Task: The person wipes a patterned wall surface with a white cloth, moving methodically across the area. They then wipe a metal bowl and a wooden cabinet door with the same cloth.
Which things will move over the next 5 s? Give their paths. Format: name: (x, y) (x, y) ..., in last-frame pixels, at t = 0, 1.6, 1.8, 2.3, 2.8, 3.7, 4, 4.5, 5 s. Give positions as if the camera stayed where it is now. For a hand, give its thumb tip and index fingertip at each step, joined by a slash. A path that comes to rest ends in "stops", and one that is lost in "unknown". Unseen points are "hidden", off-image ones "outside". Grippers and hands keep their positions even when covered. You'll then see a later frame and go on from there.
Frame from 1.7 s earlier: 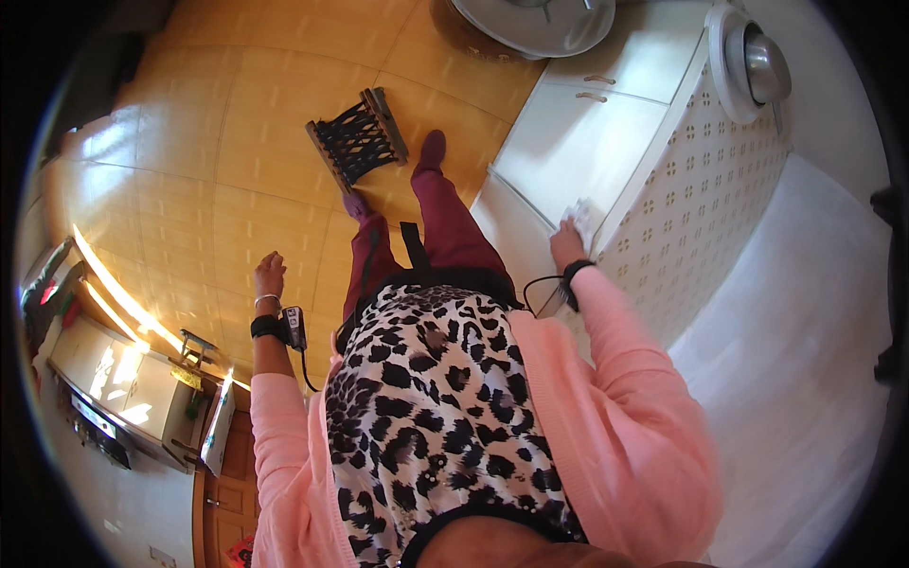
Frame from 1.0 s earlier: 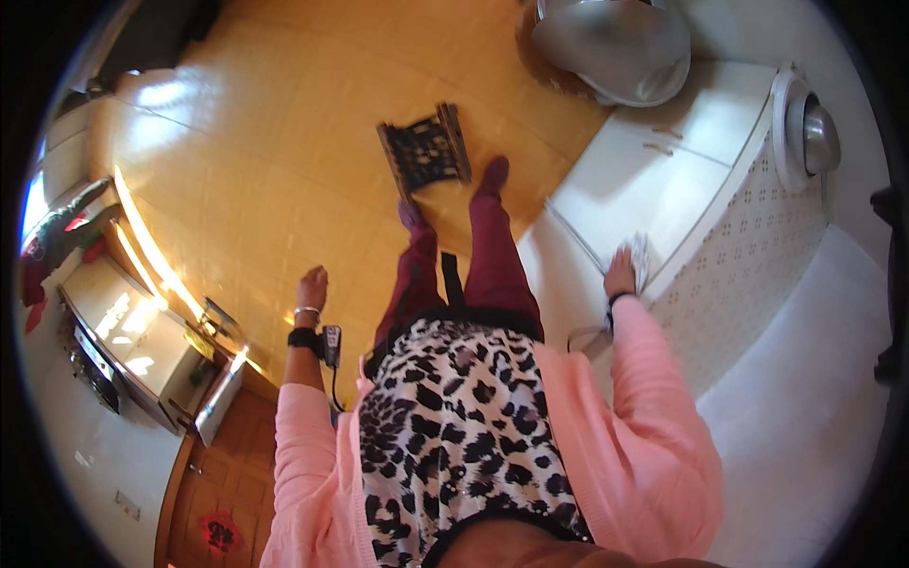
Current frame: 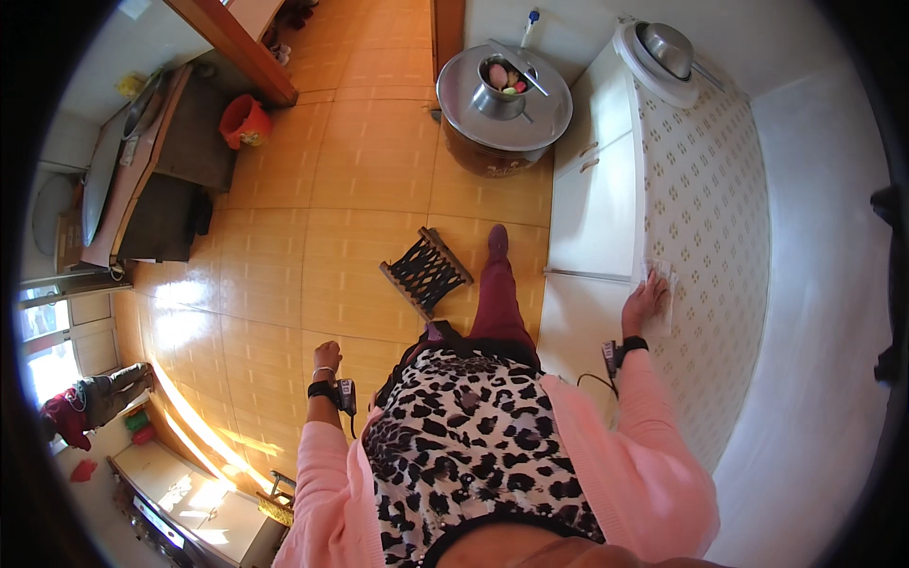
white cloth: (660, 291) (460, 86) (453, 100) (525, 147) (556, 89) (553, 128) (506, 141) (521, 147) (459, 103)
left hand: (336, 345)/(338, 349) (471, 156)/(475, 161) (472, 156)/(476, 159) (461, 149)/(469, 160) (458, 151)/(463, 162) (453, 154)/(457, 164) (454, 153)/(460, 163) (458, 157)/(462, 165) (463, 156)/(468, 158)
right hand: (647, 281)/(660, 268) (447, 80)/(448, 68) (440, 111)/(433, 100) (513, 158)/(506, 143) (540, 90)/(539, 76) (535, 129)/(541, 116) (489, 144)/(490, 129) (503, 152)/(509, 135) (445, 100)/(451, 87)

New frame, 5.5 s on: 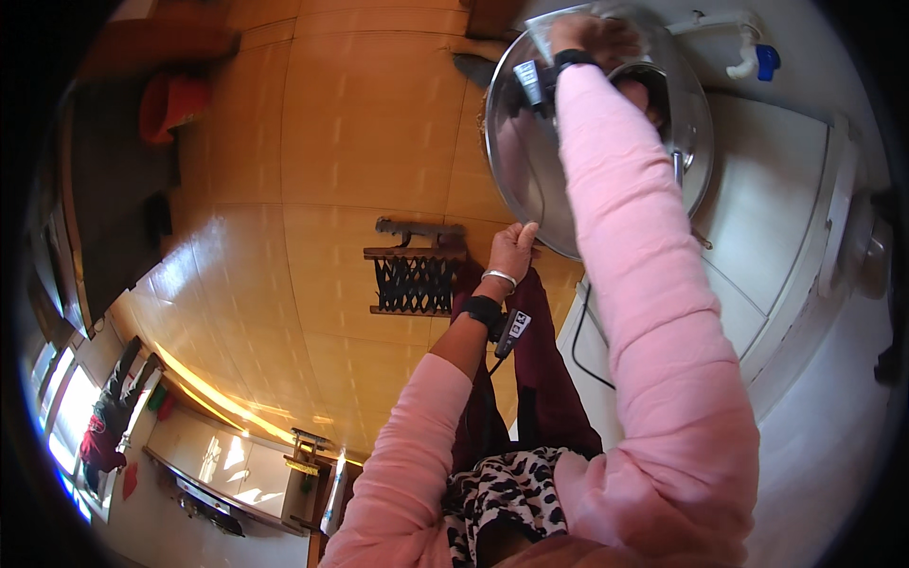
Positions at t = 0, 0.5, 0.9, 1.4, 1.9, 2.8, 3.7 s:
white cloth: (575, 31) (541, 69) (547, 163) (671, 188) (680, 181) (518, 144) (751, 184)
left hand: (536, 222)/(535, 239) (534, 222)/(534, 236) (522, 218)/(527, 235) (505, 217)/(510, 234) (501, 217)/(503, 229) (533, 246)/(526, 257) (310, 309)/(319, 308)
right hand: (595, 13)/(623, 24) (518, 44)/(541, 30) (515, 171)/(517, 136) (638, 187)/(641, 161) (658, 170)/(669, 147) (489, 156)/(484, 129) (833, 206)/(796, 138)

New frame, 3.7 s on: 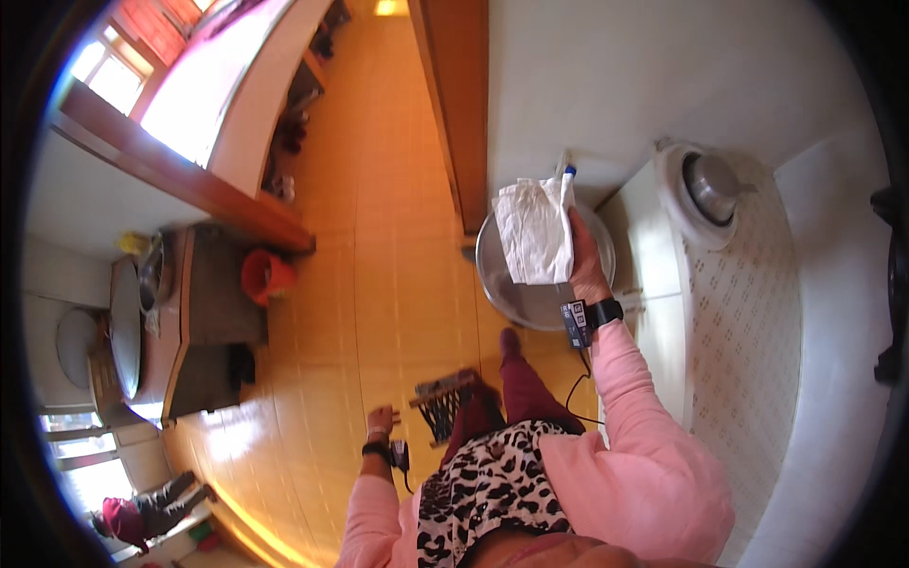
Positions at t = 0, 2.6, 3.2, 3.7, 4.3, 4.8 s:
white cloth: (535, 230) outside outside outside outside (473, 37)
left hand: (388, 403)/(393, 408) (361, 410)/(358, 409) (339, 386)/(345, 387) (347, 410)/(345, 412) (337, 434)/(340, 433) (336, 448)/(342, 448)
right hand: (574, 206)/(550, 201) outside unknown

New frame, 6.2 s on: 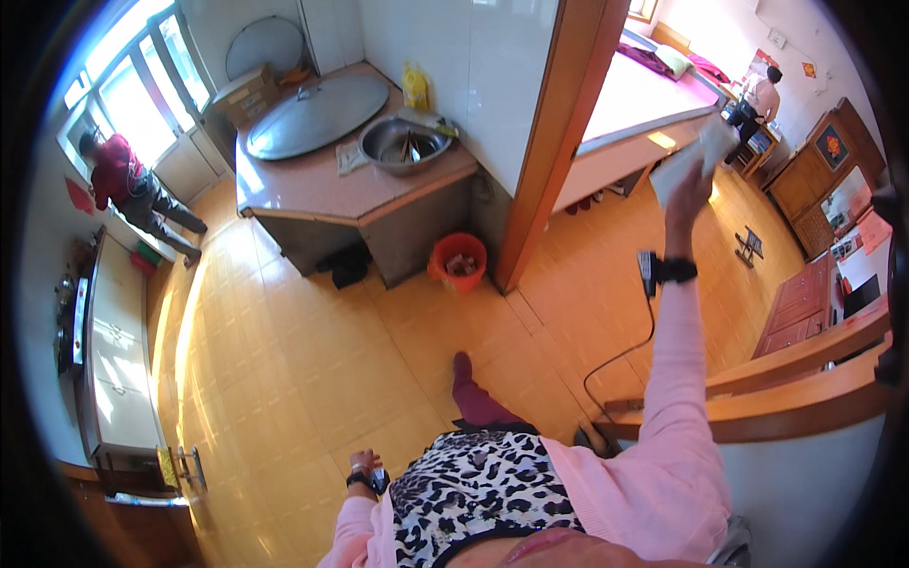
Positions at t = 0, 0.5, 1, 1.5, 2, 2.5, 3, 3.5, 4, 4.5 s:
white cloth: (692, 162) outside (607, 24) (606, 66) (618, 41) (630, 15) (582, 155) (607, 58) hidden hidden
left hand: (369, 447)/(374, 450) (358, 378)/(364, 382) (365, 364)/(370, 369) (345, 318)/(348, 324) (324, 310)/(322, 313) (331, 284)/(329, 282) (327, 274)/(324, 273) (346, 292)/(345, 290) (367, 276)/(362, 275) (355, 278)/(351, 279)
right hand: (697, 160)/(703, 153) outside (599, 24)/(636, 19) (594, 68)/(636, 62) outside (619, 3)/(649, 10) (575, 150)/(597, 151) (598, 55)/(634, 41) unknown

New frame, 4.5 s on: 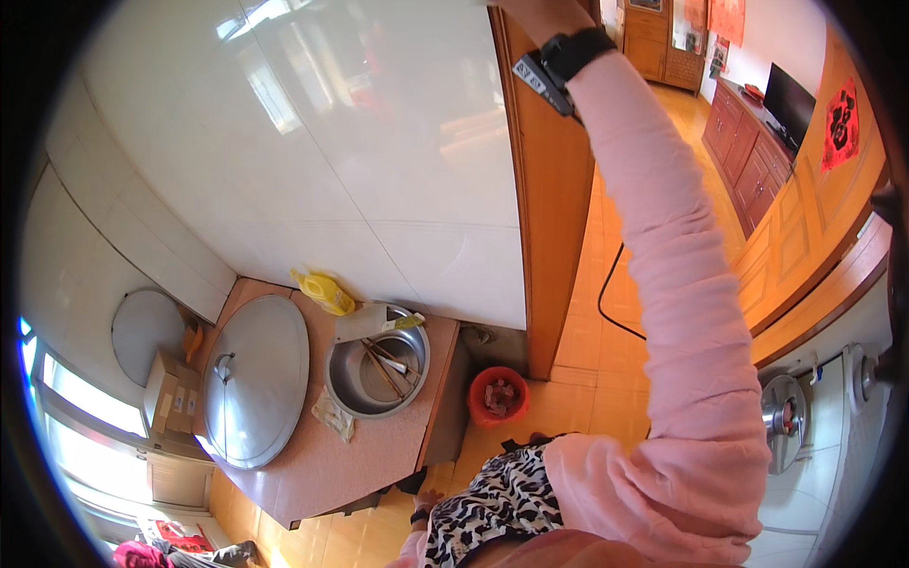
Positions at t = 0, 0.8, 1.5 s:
left hand: (443, 495)/(440, 497) (436, 513)/(428, 511) (444, 502)/(439, 502)
right hand: outside (545, 251)/(527, 232) outside

